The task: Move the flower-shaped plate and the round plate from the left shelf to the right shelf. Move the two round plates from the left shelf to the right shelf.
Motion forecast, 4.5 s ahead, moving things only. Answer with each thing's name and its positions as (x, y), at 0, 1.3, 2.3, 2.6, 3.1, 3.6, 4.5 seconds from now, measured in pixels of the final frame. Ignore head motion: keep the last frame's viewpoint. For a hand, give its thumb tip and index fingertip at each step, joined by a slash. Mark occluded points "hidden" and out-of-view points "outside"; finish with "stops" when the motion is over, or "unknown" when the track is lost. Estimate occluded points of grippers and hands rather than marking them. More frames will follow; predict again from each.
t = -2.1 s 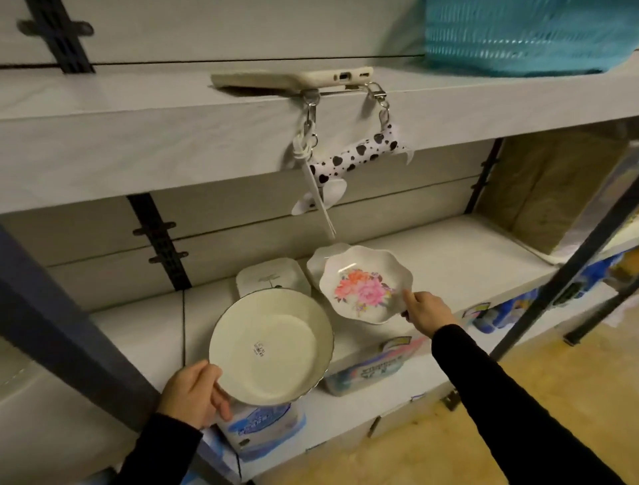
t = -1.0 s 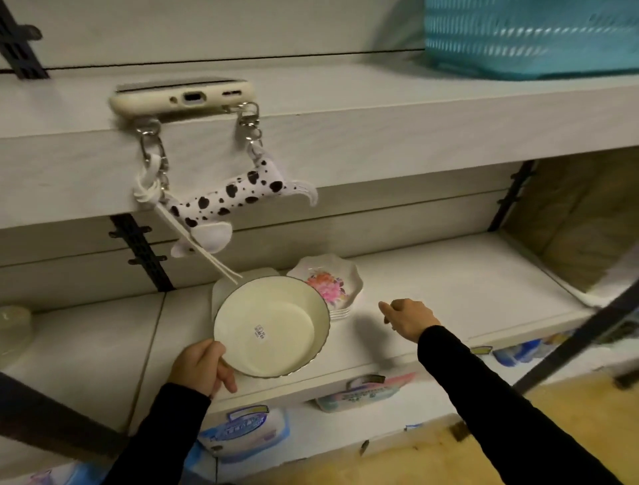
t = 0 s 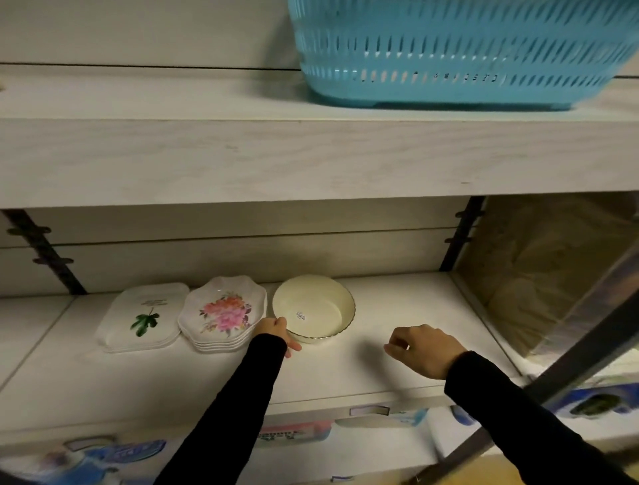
round cream plate: (313, 307) (301, 312) stops
left hand: (281, 323)/(289, 336) outside outside outside outside outside outside
right hand: (381, 341)/(390, 345) outside/(1, 458) outside outside outside outside outside

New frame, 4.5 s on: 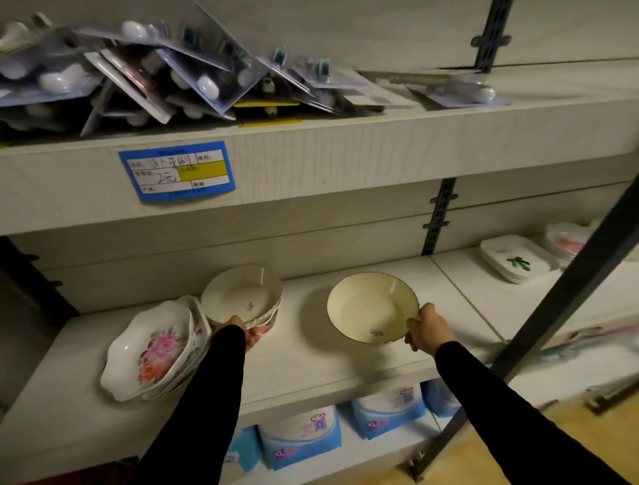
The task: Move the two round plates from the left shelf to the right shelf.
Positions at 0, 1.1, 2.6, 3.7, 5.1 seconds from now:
round cream plate: (372, 307) (397, 313) (529, 364) outside outside
round cream plate: (242, 294) (247, 296) (414, 312) outside outside
left hand: (242, 327)/(258, 325) (237, 320)/(246, 327) (364, 338)/(370, 357) outside outside
right hand: (414, 322)/(414, 318) (439, 333)/(441, 331) (591, 389)/(589, 387) outside outside

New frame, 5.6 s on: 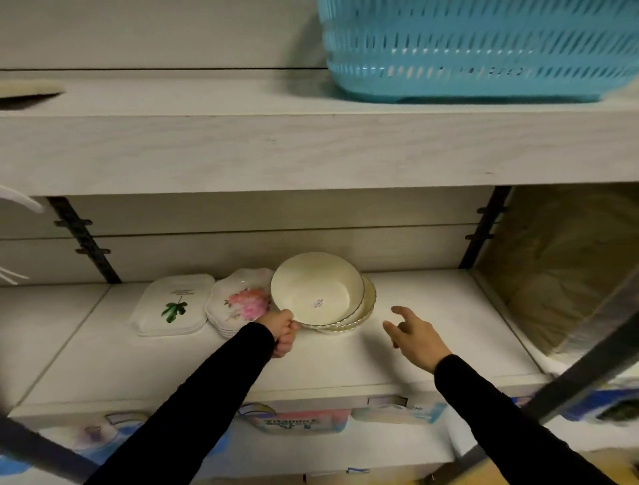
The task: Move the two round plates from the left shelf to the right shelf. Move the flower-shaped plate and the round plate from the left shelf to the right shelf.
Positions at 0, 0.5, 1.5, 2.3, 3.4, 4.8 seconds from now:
round cream plate: (318, 289) (335, 294) (322, 296) stops
left hand: (290, 321)/(291, 326) (320, 308)/(323, 324) outside outside outside outside
right hand: (383, 319)/(389, 307) (404, 335)/(397, 335) (28, 437)/(32, 433) outside outside outside

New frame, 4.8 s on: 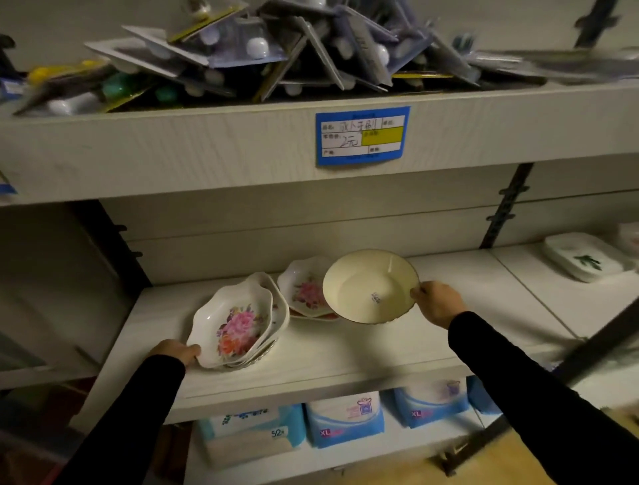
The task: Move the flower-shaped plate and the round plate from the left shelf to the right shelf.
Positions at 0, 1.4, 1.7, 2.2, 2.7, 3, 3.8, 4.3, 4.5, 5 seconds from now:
round cream plate: (370, 286) outside outside outside outside outside outside outside outside outside
flower-shaped plate with pink roses: (231, 324) (538, 346) outside outside outside outside outside outside (635, 244) (635, 244)
left hand: (199, 353)/(192, 368) (500, 346)/(514, 369) outside outside outside outside outside outside outside outside
right hand: (414, 287)/(417, 302) outside outside outside outside outside outside outside outside outside

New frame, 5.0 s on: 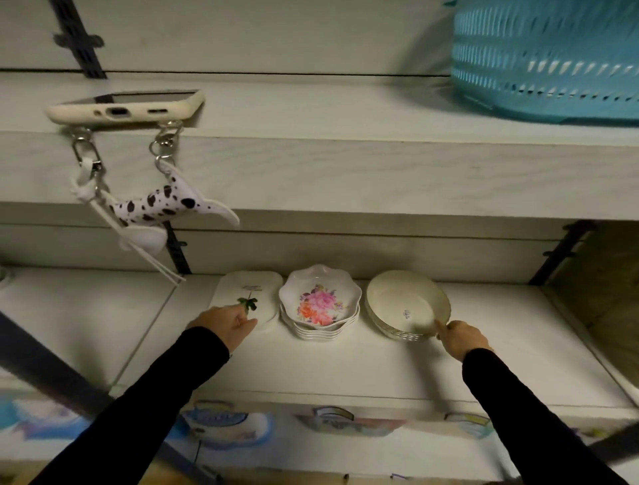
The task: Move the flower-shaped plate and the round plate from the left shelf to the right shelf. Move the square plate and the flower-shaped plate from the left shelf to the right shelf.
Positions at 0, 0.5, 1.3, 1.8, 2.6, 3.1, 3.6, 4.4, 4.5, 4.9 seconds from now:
left hand: (255, 313)/(239, 330) (185, 374)/(169, 392) outside outside outside outside outside outside outside outside
right hand: (435, 318)/(442, 336) (328, 344)/(332, 353) outside outside outside outside/(7, 276) outside outside outside outside

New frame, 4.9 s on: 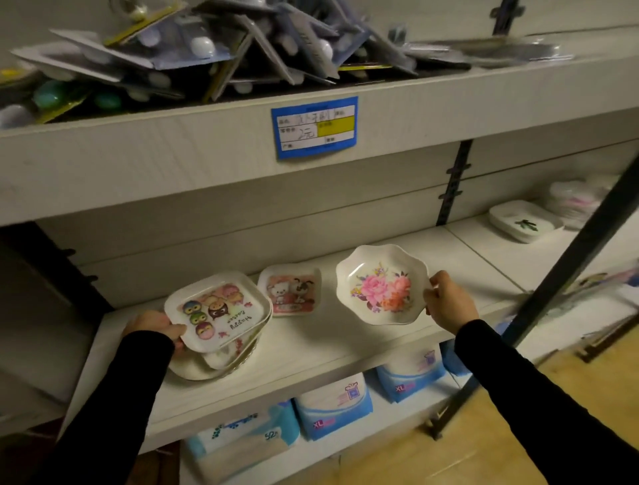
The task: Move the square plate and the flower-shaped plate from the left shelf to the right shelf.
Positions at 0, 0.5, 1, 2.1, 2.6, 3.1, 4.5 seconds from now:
flower-shaped plate with pink roses: (383, 285) (505, 316) outside outside outside outside (606, 194)
square plate with owl print: (218, 311) (360, 294) (564, 323) (625, 231) (560, 210) (540, 211) (550, 211)
left hand: (180, 333)/(175, 332) (324, 304)/(322, 298) (536, 325)/(539, 314) (612, 227)/(619, 222) (560, 214)/(545, 213) (538, 204)/(519, 211) (569, 211)/(572, 209)
right hand: (428, 288)/(428, 288) (557, 322)/(558, 324) outside outside outside outside (626, 184)/(622, 181)

